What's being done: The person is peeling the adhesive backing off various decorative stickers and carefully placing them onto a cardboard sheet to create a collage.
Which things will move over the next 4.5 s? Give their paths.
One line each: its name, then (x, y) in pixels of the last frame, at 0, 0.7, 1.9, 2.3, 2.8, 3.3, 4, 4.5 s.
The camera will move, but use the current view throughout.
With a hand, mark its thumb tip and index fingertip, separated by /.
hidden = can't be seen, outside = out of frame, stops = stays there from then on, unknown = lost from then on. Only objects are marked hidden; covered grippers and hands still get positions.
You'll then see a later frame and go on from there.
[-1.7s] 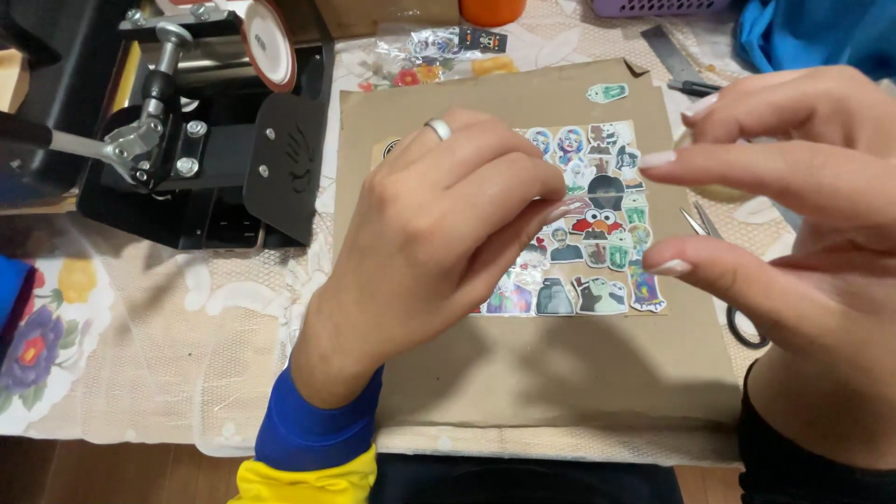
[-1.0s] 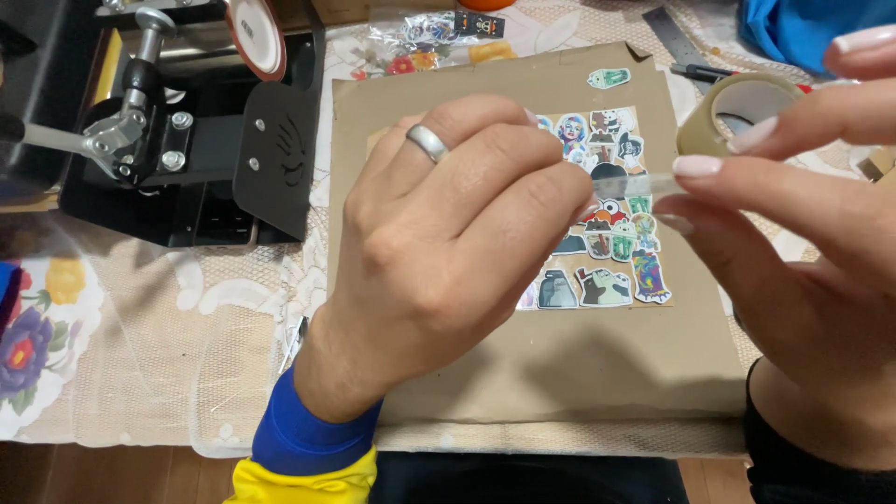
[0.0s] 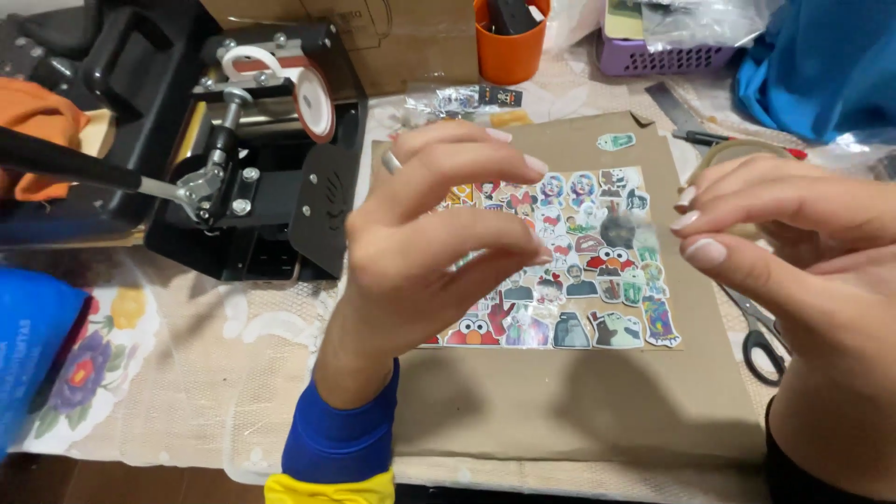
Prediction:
clear tape strip: (616, 235) (621, 252) (608, 214) (622, 218) (629, 221) (619, 199) (625, 207) (530, 181)
black-handled scissors: (752, 329) (752, 329) (752, 329) (752, 329) (752, 329) (752, 329) (752, 329) (743, 307)
left hand: (537, 240)/(534, 241) (588, 264)/(599, 263) (573, 201)/(557, 188) (584, 206)/(567, 198) (615, 238)/(616, 169) (607, 231)/(595, 206) (601, 214)/(601, 204) (513, 195)/(510, 175)
right hand: (689, 244)/(693, 221) (665, 252)/(642, 252) (642, 238)/(640, 222) (677, 241)/(658, 225) (674, 236)/(650, 202) (659, 196)/(652, 195) (655, 205)/(735, 55) (768, 344)/(765, 326)

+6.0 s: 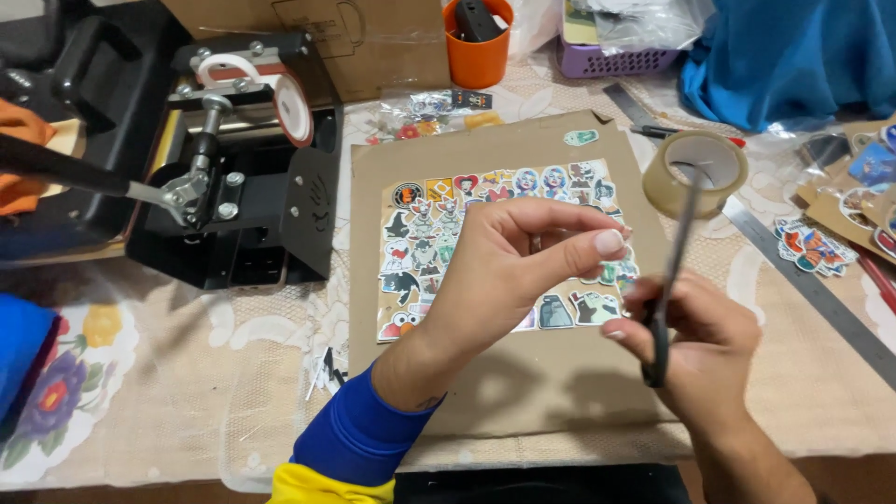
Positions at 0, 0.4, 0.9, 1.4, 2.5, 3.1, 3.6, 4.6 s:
clear tape strip: hidden hidden (481, 290) (498, 301) (216, 261) (262, 254) hidden hidden
black-handled scissors: (666, 291) (635, 285) (554, 339) (539, 338) (674, 269) stops
green and white sticker: (581, 137) (581, 137) (581, 137) (581, 137) (581, 137) (571, 138) (545, 328) (543, 313)
left hand: (612, 244)/(619, 234) (265, 245)/(259, 198) (492, 314)/(484, 233) (488, 310)/(514, 262) (260, 266)/(204, 254) (298, 267)/(256, 250) (506, 355)/(504, 341) (520, 341)/(472, 273)
right hand: (605, 324)/(633, 304) (597, 312)/(610, 301) (555, 367)/(555, 329) (545, 360)/(548, 330) (589, 171)/(557, 169) (571, 135)/(569, 130) (579, 342)/(562, 327) (566, 341)/(564, 335)

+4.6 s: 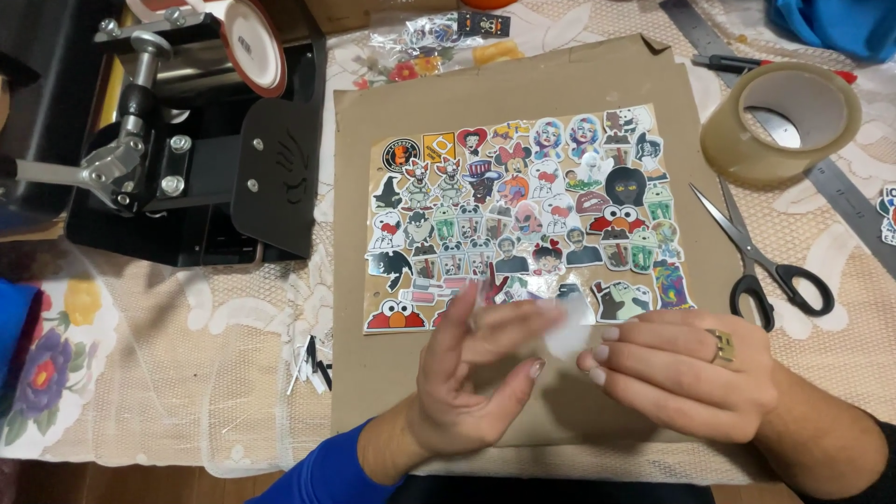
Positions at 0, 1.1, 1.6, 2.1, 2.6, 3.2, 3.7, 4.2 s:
bearded man sticker: (581, 249) (579, 252) (579, 252) (576, 252) (578, 251) (579, 253) (615, 215) (575, 264)
left hand: (538, 368)/(473, 285) (587, 328)/(543, 204) (589, 328)/(541, 203) (588, 329)/(546, 208) (587, 326)/(550, 204) (588, 325)/(549, 205) (584, 322)/(528, 192) (539, 315)/(533, 202)
right hand: (601, 374)/(599, 368) (580, 262)/(578, 227) (578, 239)/(581, 223) (582, 250)/(583, 241) (583, 245)/(592, 240) (586, 247)/(599, 246) (616, 212)/(619, 206) (572, 258)/(576, 251)

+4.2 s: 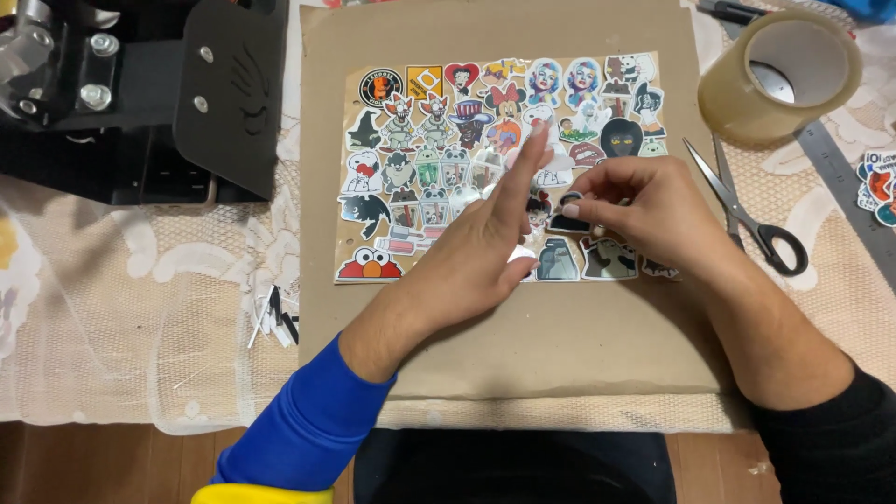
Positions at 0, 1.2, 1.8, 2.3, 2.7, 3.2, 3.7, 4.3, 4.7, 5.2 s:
green and white sticker: hidden hidden hidden (574, 184) (588, 177) (577, 194) (575, 194) stops
left hand: (529, 266)/(539, 136) (556, 282)/(566, 165) (554, 282)/(563, 164) (558, 250)/(506, 127) (533, 221)/(474, 119) (541, 241)/(516, 132) (570, 273)/(552, 162) (562, 276)/(553, 162) (575, 292)/(567, 169) (567, 284)/(560, 165)
right hand: (565, 209)/(570, 201) (570, 225)/(578, 186) (561, 230)/(580, 188) (585, 174)/(583, 170) (593, 178)/(598, 173) (584, 187)/(594, 153) (583, 188)/(592, 151) (582, 192)/(595, 156) (586, 198)/(601, 161) (577, 200)/(591, 167)

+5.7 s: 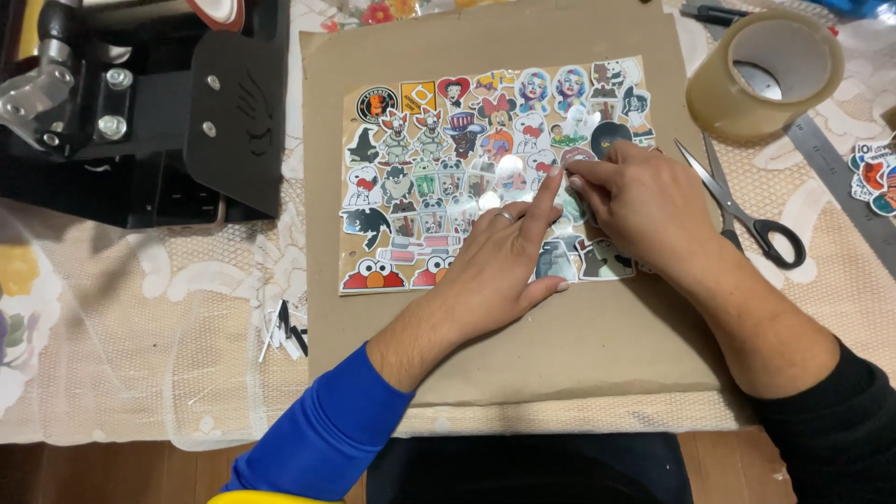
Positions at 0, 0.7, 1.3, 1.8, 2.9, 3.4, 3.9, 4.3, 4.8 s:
clear tape strip: hidden hidden (576, 168) (568, 179) (743, 22) hidden hidden hidden hidden
black skull sticker: hidden hidden outside outside outside outside outside (564, 140) (593, 252)
black straw-hat skull sticker: hidden hidden hidden hidden hidden hidden hidden (531, 181) (479, 245)
left hand: (563, 288)/(553, 174) (562, 281)/(558, 173) (551, 239)/(555, 175) (559, 249)/(562, 179) (430, 24)/(439, 2) outside outside (537, 170)/(543, 166) (491, 260)/(493, 252)
right hand: (575, 182)/(570, 164) (588, 171)/(572, 155) (588, 171)/(599, 154) (572, 186)/(570, 178) (730, 113)/(769, 53) (709, 203)/(734, 144) (710, 183)/(743, 125) (661, 222)/(710, 123) (601, 245)/(619, 159)

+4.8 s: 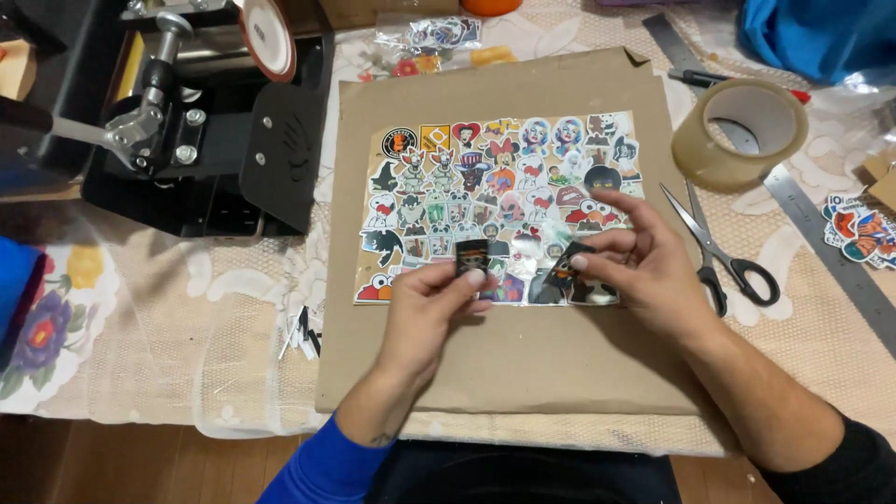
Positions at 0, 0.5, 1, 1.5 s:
black skull sticker: (568, 270) (561, 277) (551, 279) (518, 326)
black straw-hat skull sticker: (472, 260) (411, 269) (415, 271) (504, 325)
left hand: (481, 274)/(485, 268) (415, 281)/(427, 281) (419, 287)/(431, 285) (493, 333)/(496, 318)
right hand: (580, 266)/(598, 191) (578, 268)/(594, 191) (568, 270)/(580, 206) (552, 342)/(571, 287)

